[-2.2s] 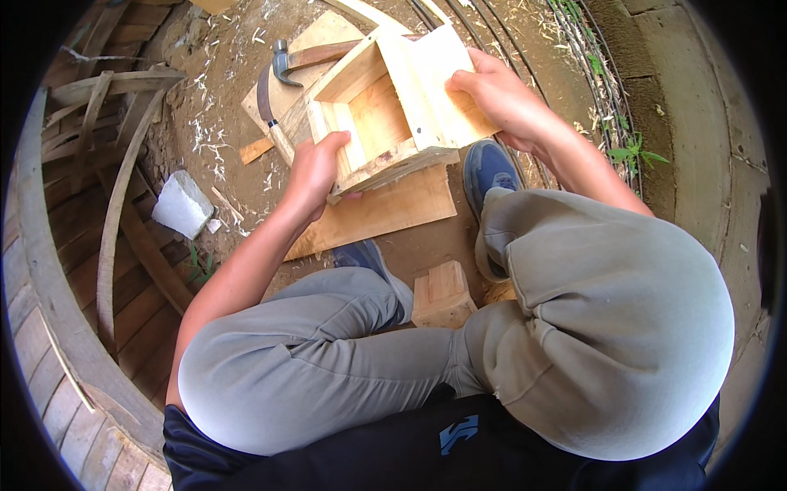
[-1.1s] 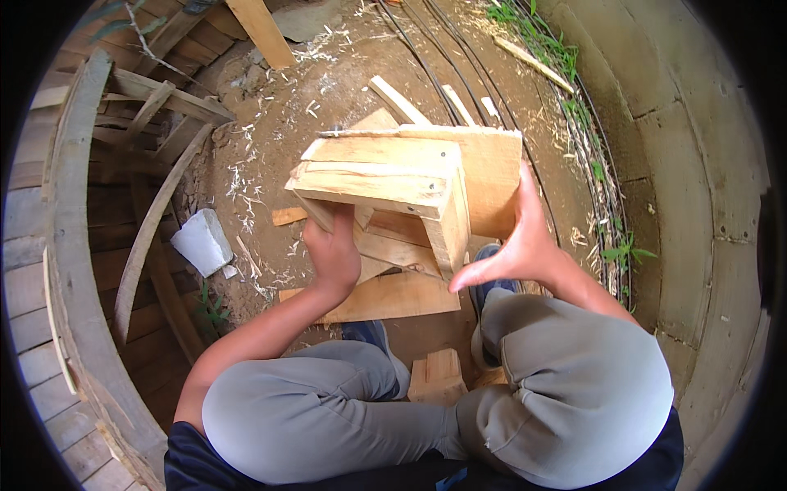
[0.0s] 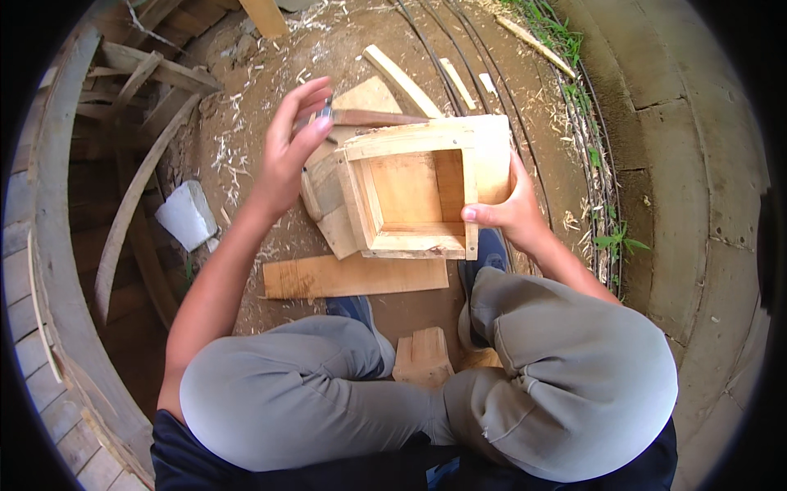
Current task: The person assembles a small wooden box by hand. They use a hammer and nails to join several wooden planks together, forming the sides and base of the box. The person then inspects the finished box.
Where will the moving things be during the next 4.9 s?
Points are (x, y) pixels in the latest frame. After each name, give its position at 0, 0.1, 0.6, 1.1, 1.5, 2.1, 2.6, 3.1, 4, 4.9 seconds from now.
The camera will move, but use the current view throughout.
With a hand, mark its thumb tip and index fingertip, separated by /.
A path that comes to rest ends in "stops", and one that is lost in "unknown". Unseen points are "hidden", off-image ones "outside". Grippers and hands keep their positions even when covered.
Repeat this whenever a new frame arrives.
small wooden box: (421, 190) (415, 200) (410, 209) (409, 201) (414, 184) (409, 174) (404, 173) (410, 176) (423, 189) (403, 179)
left hand: (335, 126)/(325, 77) (368, 152)/(352, 83) (384, 227)/(388, 168) (384, 217)/(385, 165) (379, 195)/(369, 147) (366, 198)/(356, 147) (360, 198)/(347, 144) (373, 203)/(358, 145) (405, 192)/(388, 146) (382, 211)/(345, 146)
right hand: (461, 215)/(481, 142) (456, 222)/(474, 150) (432, 256)/(441, 166) (438, 247)/(433, 151) (489, 171)/(461, 125) (442, 207)/(468, 128) (439, 193)/(454, 132) (457, 195)/(462, 135) (473, 188)/(462, 151) (434, 199)/(455, 138)

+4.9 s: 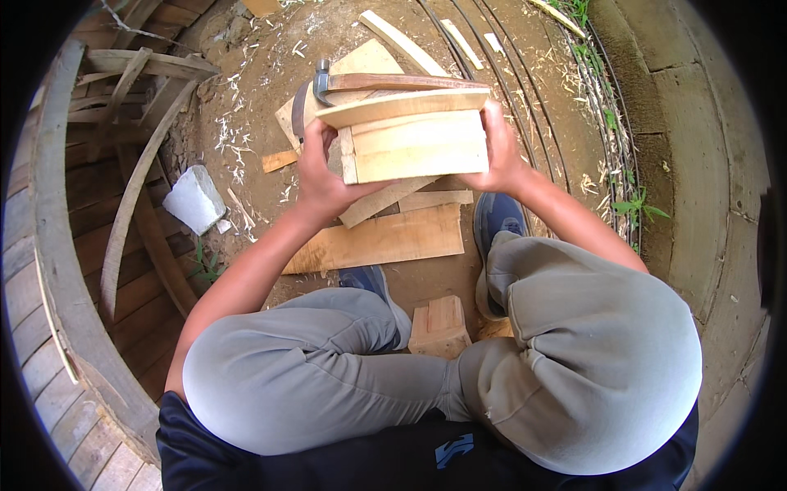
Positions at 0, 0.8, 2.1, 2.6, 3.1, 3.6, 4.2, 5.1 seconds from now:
small wooden box: (409, 139) (398, 144) (417, 131) (417, 124) (413, 142) (408, 133) (414, 133) (408, 110)
left hand: (390, 174)/(345, 108) (396, 180)/(350, 121) (402, 176)/(365, 116) (388, 180)/(364, 103) (357, 119)/(357, 95) (364, 145)/(350, 88) (379, 179)/(338, 95) (375, 152)/(333, 63)
right hand: (444, 159)/(463, 94) (418, 156)/(408, 82) (461, 173)/(463, 93) (461, 156)/(463, 100) (453, 107)/(448, 94) (458, 126)/(451, 83) (459, 173)/(455, 94) (454, 140)/(456, 73)

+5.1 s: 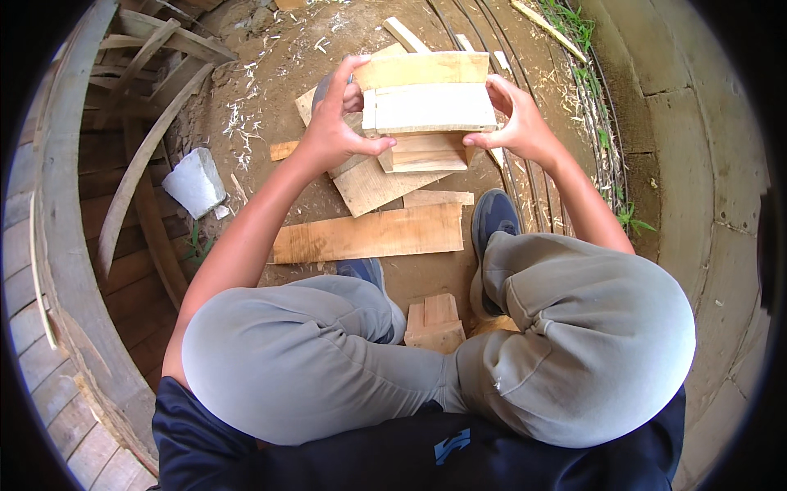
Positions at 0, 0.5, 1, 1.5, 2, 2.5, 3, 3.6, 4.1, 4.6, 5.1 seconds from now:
small wooden box: (427, 108) (423, 144) (430, 157) (430, 166) (424, 167) (430, 155) (421, 152) (301, 81) (215, 110) (327, 157) (374, 157)
curved knife with wooden handle: (318, 117) (318, 117) (318, 117) (318, 117) (318, 117) (318, 117) (318, 117) (317, 121) (316, 124) (509, 138) (478, 132)
left hand: (392, 143)/(365, 57) (379, 113)/(368, 77) (391, 119)/(388, 115) (402, 140)/(395, 122) (397, 123)/(396, 128) (409, 133)/(393, 117) (405, 136)/(388, 116) (246, 57)/(265, 47) (162, 98)/(183, 85) (324, 125)/(324, 104) (395, 126)/(385, 115)
right hand: (466, 139)/(470, 81) (455, 102)/(452, 103) (473, 127)/(463, 124) (472, 160)/(467, 140) (464, 163)/(463, 145) (467, 166)/(466, 135) (459, 171)/(459, 137) (432, 134)/(427, 130) (333, 156)/(350, 143) (535, 172)/(542, 167) (502, 159)/(505, 169)

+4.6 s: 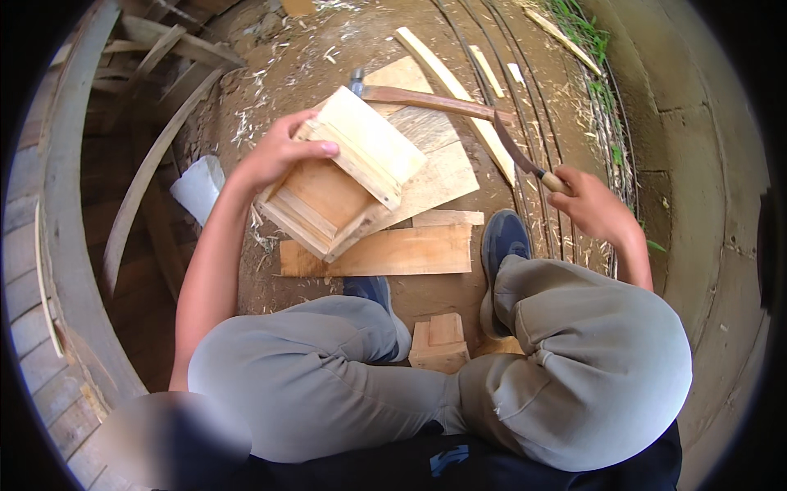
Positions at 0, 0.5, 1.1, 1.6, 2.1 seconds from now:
small wooden box: (338, 176) (386, 176) (385, 183) (384, 178) (384, 166)
claw hammer with wooden handle: (418, 99) (418, 99) (418, 99) (416, 93) (455, 82)
curved knife with wooden handle: (526, 163) (494, 158) (459, 100) (476, 59) (533, 84)
left hand: (335, 144)/(336, 120) (409, 145)/(399, 132) (410, 149)/(393, 131) (410, 146)/(395, 125) (413, 136)/(398, 118)
right hand: (550, 199)/(558, 193) (518, 185)/(520, 194) (454, 141)/(471, 135) (464, 117)/(477, 104) (491, 126)/(514, 119)

